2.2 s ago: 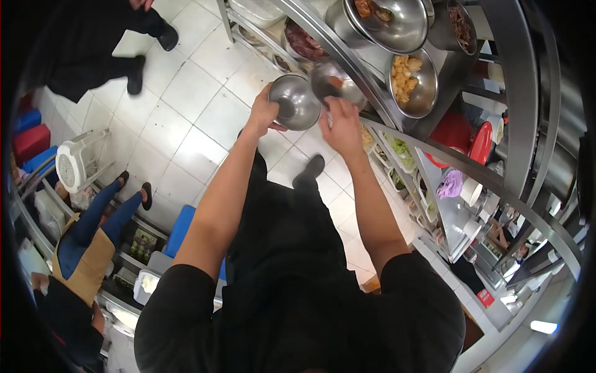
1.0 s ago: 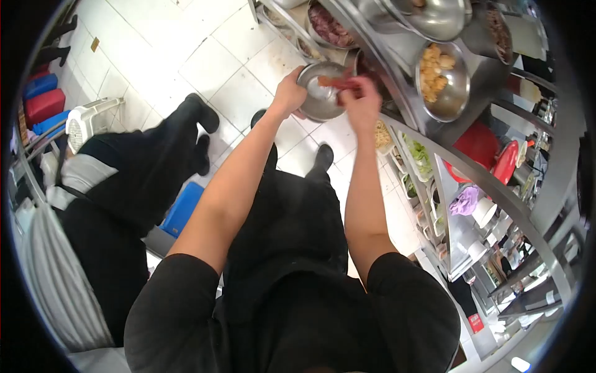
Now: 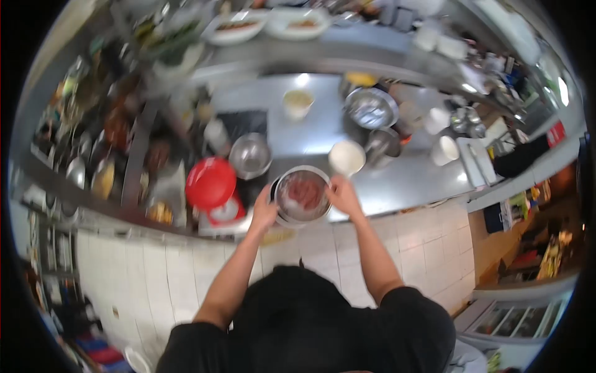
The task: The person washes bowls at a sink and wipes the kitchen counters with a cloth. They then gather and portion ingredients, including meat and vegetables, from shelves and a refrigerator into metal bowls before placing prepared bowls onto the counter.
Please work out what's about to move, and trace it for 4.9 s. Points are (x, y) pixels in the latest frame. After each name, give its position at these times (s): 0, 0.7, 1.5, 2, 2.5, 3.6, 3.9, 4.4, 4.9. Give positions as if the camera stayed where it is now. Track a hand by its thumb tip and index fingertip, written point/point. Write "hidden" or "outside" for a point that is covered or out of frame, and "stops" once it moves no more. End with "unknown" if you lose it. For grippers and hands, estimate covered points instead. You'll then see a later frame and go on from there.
steel mixing bowl: (304, 194) (279, 203) (197, 193) (198, 193) (196, 197) (192, 274) (180, 267) (180, 258) (183, 263)
steel mixing bowl: (301, 200) (288, 181) stops
portion of red meat slices: (304, 192) (279, 204) (202, 192) (206, 195) (206, 198) (192, 279) (181, 272) (179, 262) (181, 267)
left hand: (273, 202)/(271, 184) (252, 204)/(249, 193) (183, 203)/(181, 198) (187, 202)/(185, 199) (187, 198)/(186, 202) (182, 282)/(183, 272) (175, 277)/(175, 269) (174, 268)/(175, 260) (177, 273)/(176, 266)
right hand: (329, 189)/(332, 189) (306, 196)/(312, 196) (199, 180)/(196, 178) (193, 169)/(187, 169) (191, 170)/(185, 168) (180, 268)/(177, 264) (176, 261)/(176, 259) (197, 226)/(195, 227) (198, 221)/(198, 218)

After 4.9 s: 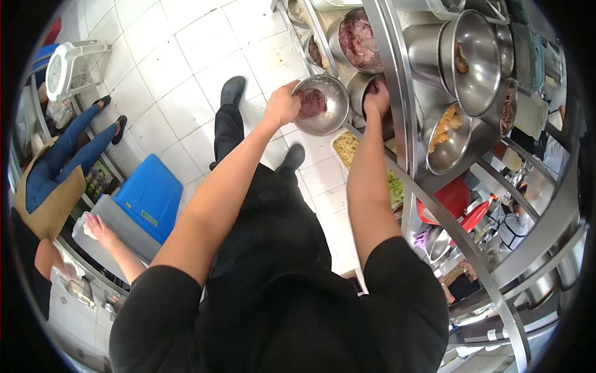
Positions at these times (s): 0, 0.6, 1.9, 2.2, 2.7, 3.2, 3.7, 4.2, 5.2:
steel mixing bowl: (319, 104) (305, 72) (400, 261) (415, 265) (416, 272) stops
steel mixing bowl: (438, 242) (438, 242) (438, 242) (438, 242) (448, 237) (330, 185) (259, 58) (284, 53) (288, 54)
portion of red meat slices: (311, 103) (297, 70) (400, 271) (412, 271) hidden hidden hidden hidden hidden
steel pot of pale pink meat: (359, 40) (359, 40) (359, 40) (359, 40) (359, 40) (359, 40) (328, 50) (316, 51) (327, 47)
left hand: (294, 98)/(301, 84) (276, 69)/(280, 55) (404, 262)/(403, 256) (436, 255)/(426, 242) (442, 233)/(439, 223) (314, 179)/(313, 173) (247, 65)/(242, 67) (273, 57)/(270, 59) (276, 57)/(273, 57)
right hand: (375, 90)/(376, 85) (332, 30)/(335, 27) (387, 267)/(396, 256) (408, 269)/(413, 264) (439, 279)/(438, 275) (336, 155)/(333, 150) (317, 44)/(327, 34) (318, 46)/(331, 50) (319, 50)/(326, 47)

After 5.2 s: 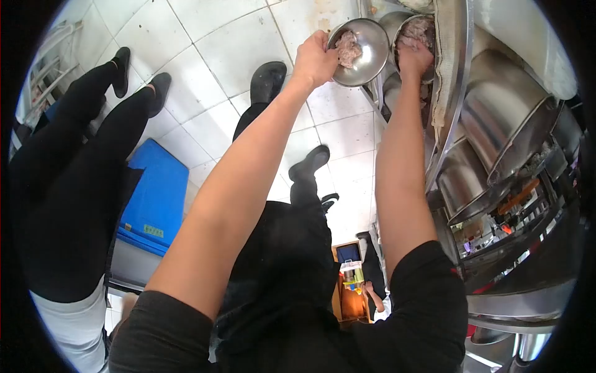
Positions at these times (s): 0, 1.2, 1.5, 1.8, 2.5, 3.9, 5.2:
steel mixing bowl: (358, 52) outside outside outside outside hidden outside
portion of pale pink meat: (348, 48) (393, 346) (449, 361) (456, 350) (450, 363) (394, 7) hidden
left hand: (333, 52)/(328, 51) (393, 350)/(392, 350) (451, 359)/(462, 356) (461, 354)/(470, 345) (455, 361)/(469, 356) unknown
right hand: (398, 41)/(409, 39) (391, 345)/(395, 347) (449, 361)/(453, 361) (464, 358)/(469, 357) (450, 366)/(459, 364) unknown

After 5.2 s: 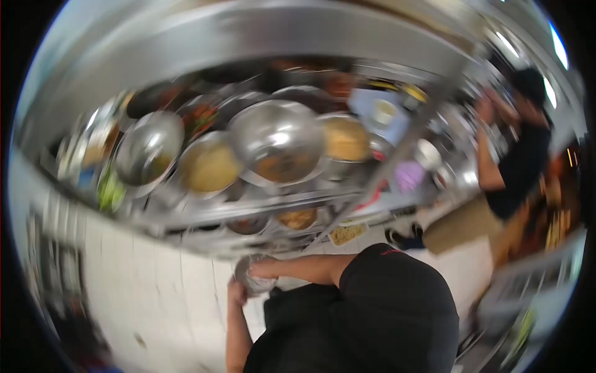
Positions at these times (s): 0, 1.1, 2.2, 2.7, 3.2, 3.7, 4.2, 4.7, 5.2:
steel mixing bowl: (443, 175) (443, 175) (445, 181) (456, 264) (519, 257) (520, 226) (514, 190) (510, 168) (500, 134)
steel mixing bowl: (255, 273) (420, 255) (438, 211) (453, 265) (517, 256) (520, 225) (516, 188) (511, 167) (501, 134)
portion of red meat slices: (441, 180) (441, 180) (446, 181) (454, 266) (516, 255) (521, 226) (515, 188) (512, 171) (501, 136)
portion of pale pink meat: hidden (412, 252) (438, 211) hidden hidden hidden hidden hidden hidden
left hand: (245, 281)/(245, 271) (410, 254)/(416, 242) (435, 203)/(432, 200) (453, 254)/(452, 254) (517, 250)/(517, 247) (519, 222)/(518, 220) (514, 187)/(513, 182) (510, 165)/(508, 162) (501, 135)/(498, 132)
right hand: (256, 276)/(256, 275) (410, 262)/(409, 247) (453, 191)/(449, 197) (473, 274)/(470, 281) (512, 262)/(517, 254) (522, 228)/(522, 226) (525, 184)/(524, 181) (515, 166)/(514, 163) (498, 137)/(496, 138)

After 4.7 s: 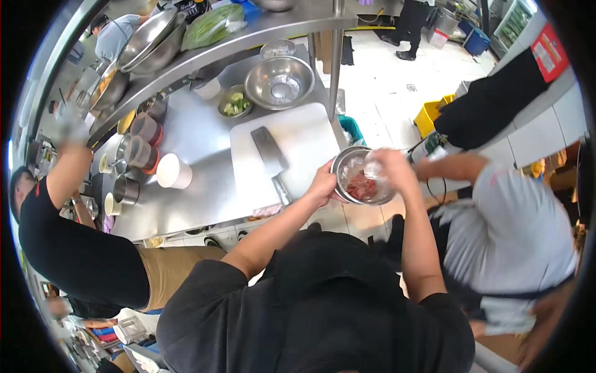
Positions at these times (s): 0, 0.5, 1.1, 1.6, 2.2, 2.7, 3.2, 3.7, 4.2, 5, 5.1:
steel mixing bowl: (365, 176) (389, 50) (357, 52) (303, 34) hidden hidden hidden hidden hidden hidden hidden
steel mixing bowl: (360, 175) (382, 64) (351, 76) hidden hidden hidden hidden hidden hidden hidden hidden
portion of red meat slices: (361, 186) (391, 55) (360, 56) (305, 37) hidden hidden hidden hidden hidden hidden hidden
steel bowl of floured pieces: (277, 49) (277, 49) (288, 43) (311, 5) hidden hidden hidden hidden hidden hidden hidden
left hand: (346, 172)/(347, 159) (371, 69)/(365, 63) (347, 83)/(342, 82) (305, 54)/(298, 53) (345, 60)/(345, 60) (370, 364)/(368, 361) (355, 363)/(356, 359) outside outside outside outside
right hand: (381, 171)/(376, 161) (399, 72)/(395, 73) (293, 41)/(294, 42) (313, 8)/(316, 10) (336, 60)/(337, 62) (401, 176)/(399, 176) (264, 280)/(261, 278) outside outside outside outside

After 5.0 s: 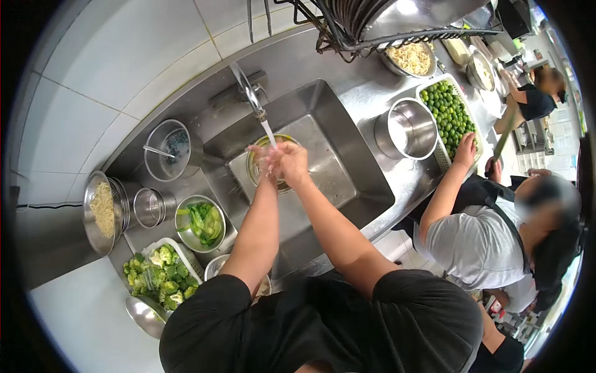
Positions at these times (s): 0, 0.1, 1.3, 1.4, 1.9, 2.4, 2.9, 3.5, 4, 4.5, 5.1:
white paper cup of yellowish food: hidden hidden hidden hidden hidden hidden (474, 340) (474, 340) (474, 340) (476, 338) (495, 324)
left hand: (262, 139)/(277, 139) (257, 138)/(280, 134) (248, 114)/(261, 121) (248, 111)/(260, 118) (284, 85)/(274, 93) (307, 81)/(301, 77) (412, 245)/(409, 238) (463, 310)/(462, 307) (478, 337)/(477, 335) (480, 335)/(480, 333) (497, 318)/(496, 317)
right hand: (272, 147)/(269, 150) (274, 137)/(269, 142) (277, 133)/(273, 131) (281, 138)/(276, 138) (319, 213)/(318, 199) (333, 232)/(335, 223) (393, 279)/(390, 281) (418, 321)/(413, 322) outside outside outside

